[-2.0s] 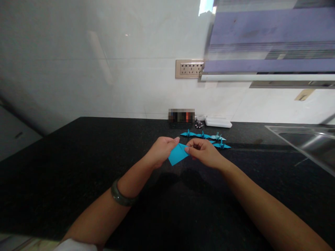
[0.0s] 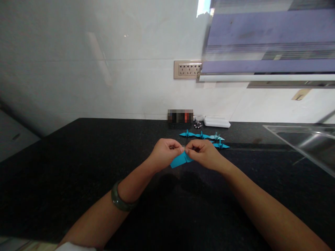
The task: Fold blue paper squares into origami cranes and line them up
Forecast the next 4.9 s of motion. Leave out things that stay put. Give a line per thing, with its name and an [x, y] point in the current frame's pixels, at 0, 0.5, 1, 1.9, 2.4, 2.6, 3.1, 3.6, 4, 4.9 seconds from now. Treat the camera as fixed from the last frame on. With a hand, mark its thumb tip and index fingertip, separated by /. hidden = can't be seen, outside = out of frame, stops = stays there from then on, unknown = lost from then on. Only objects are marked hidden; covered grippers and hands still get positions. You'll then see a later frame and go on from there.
partly folded blue origami paper: [181, 159] [178, 151] [179, 156] [180, 136] [184, 147] [184, 147] [177, 150] stops
left hand: [186, 150]/[184, 152] [178, 142]/[175, 145] [183, 146]/[181, 149] [181, 137]/[179, 144] [184, 146]/[184, 148] [182, 144]/[184, 146] [180, 142]/[182, 146] stops
right hand: [187, 151]/[187, 155] [193, 141]/[190, 142] [185, 149]/[187, 155] [181, 158]/[180, 158] [189, 140]/[187, 138] [190, 141]/[187, 137] [191, 151]/[183, 146] [190, 153]/[181, 149] stops

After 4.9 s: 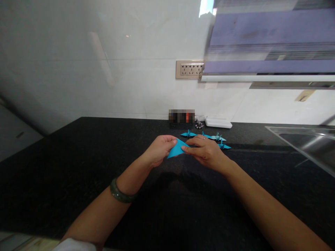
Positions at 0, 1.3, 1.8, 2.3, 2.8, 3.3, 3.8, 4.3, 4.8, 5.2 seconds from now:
partly folded blue origami paper: [177, 149] [177, 152] [182, 151] [181, 152] [180, 147] [181, 146] [183, 146] [186, 140] stops
right hand: [190, 153]/[181, 149] [188, 154]/[180, 151] [185, 145]/[188, 150] [187, 146]/[188, 150] [191, 146]/[190, 151] [183, 147]/[185, 149] [189, 139]/[193, 147] [196, 133]/[192, 138] [187, 146]/[186, 145] [188, 146]/[187, 144]

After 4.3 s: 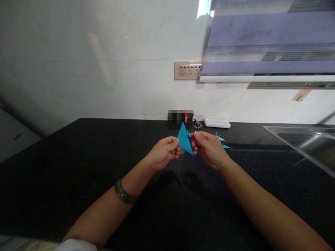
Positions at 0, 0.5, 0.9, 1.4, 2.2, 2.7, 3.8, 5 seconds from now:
partly folded blue origami paper: [185, 140] [183, 141] [183, 141] [192, 148] [190, 149] [190, 148] [189, 138] [188, 146]
left hand: [181, 141]/[179, 145] [180, 139]/[179, 146] [180, 139]/[178, 146] [184, 147]/[181, 150] [186, 144]/[186, 156] [184, 143]/[184, 150] [189, 148]/[189, 152] [187, 147]/[179, 154]
right hand: [195, 134]/[190, 138] [186, 147]/[185, 145] [187, 146]/[186, 144] [186, 148]/[186, 147] [190, 149]/[185, 146] [191, 141]/[190, 135] [185, 145]/[188, 148] [191, 139]/[194, 144]

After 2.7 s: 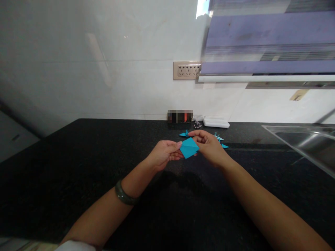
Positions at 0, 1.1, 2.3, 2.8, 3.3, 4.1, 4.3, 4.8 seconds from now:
partly folded blue origami paper: [189, 148] [189, 139] [187, 146] [187, 149] [181, 135] [186, 139] [187, 138] [192, 145]
left hand: [183, 143]/[183, 150] [188, 148]/[189, 152] [186, 148]/[179, 154] [184, 143]/[178, 151] [183, 141]/[180, 148] [187, 145]/[184, 151] [189, 149]/[187, 155] [191, 155]/[188, 162]
right hand: [190, 141]/[189, 135] [185, 145]/[187, 148] [190, 140]/[193, 145] [189, 142]/[193, 148] [189, 138]/[189, 140] [188, 138]/[189, 142] [186, 141]/[189, 144] [192, 136]/[192, 139]

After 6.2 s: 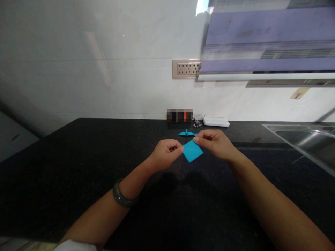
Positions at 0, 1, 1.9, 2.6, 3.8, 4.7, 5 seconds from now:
partly folded blue origami paper: [192, 151] [188, 139] [182, 136] [179, 142] [179, 143] stops
left hand: [183, 148]/[182, 153] [187, 148]/[186, 154] [183, 140]/[182, 143] [176, 135]/[177, 137] [179, 138]/[179, 138] stops
right hand: [196, 138]/[197, 144] [188, 138]/[192, 144] [187, 140]/[190, 146] [194, 134]/[190, 138] [188, 143]/[188, 143] [189, 144]/[183, 138] [188, 149]/[182, 143]

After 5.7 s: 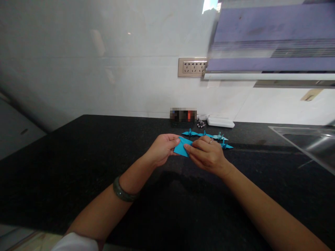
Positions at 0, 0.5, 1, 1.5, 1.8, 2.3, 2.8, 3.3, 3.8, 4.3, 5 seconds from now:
partly folded blue origami paper: [182, 146] [181, 147] [182, 146] [181, 147] [181, 147] [183, 146] [183, 146] [182, 148] [183, 150] [184, 152] [186, 140]
left hand: [183, 140]/[185, 143] [183, 139]/[183, 142] [182, 138]/[182, 141] [182, 138]/[182, 142] [182, 138]/[182, 142] [185, 138]/[181, 140] [186, 139]/[183, 141] [190, 143]/[184, 149] [183, 134]/[182, 148] [187, 140]/[182, 148] [187, 139]/[184, 140]
right hand: [191, 154]/[184, 148] [189, 153]/[184, 148] [190, 152]/[184, 145] [189, 154]/[184, 147] [189, 155]/[184, 148] [190, 140]/[190, 139] [184, 148]/[189, 152] [184, 151]/[189, 155] [185, 152]/[191, 156] [184, 147]/[189, 155] [186, 144]/[187, 146]

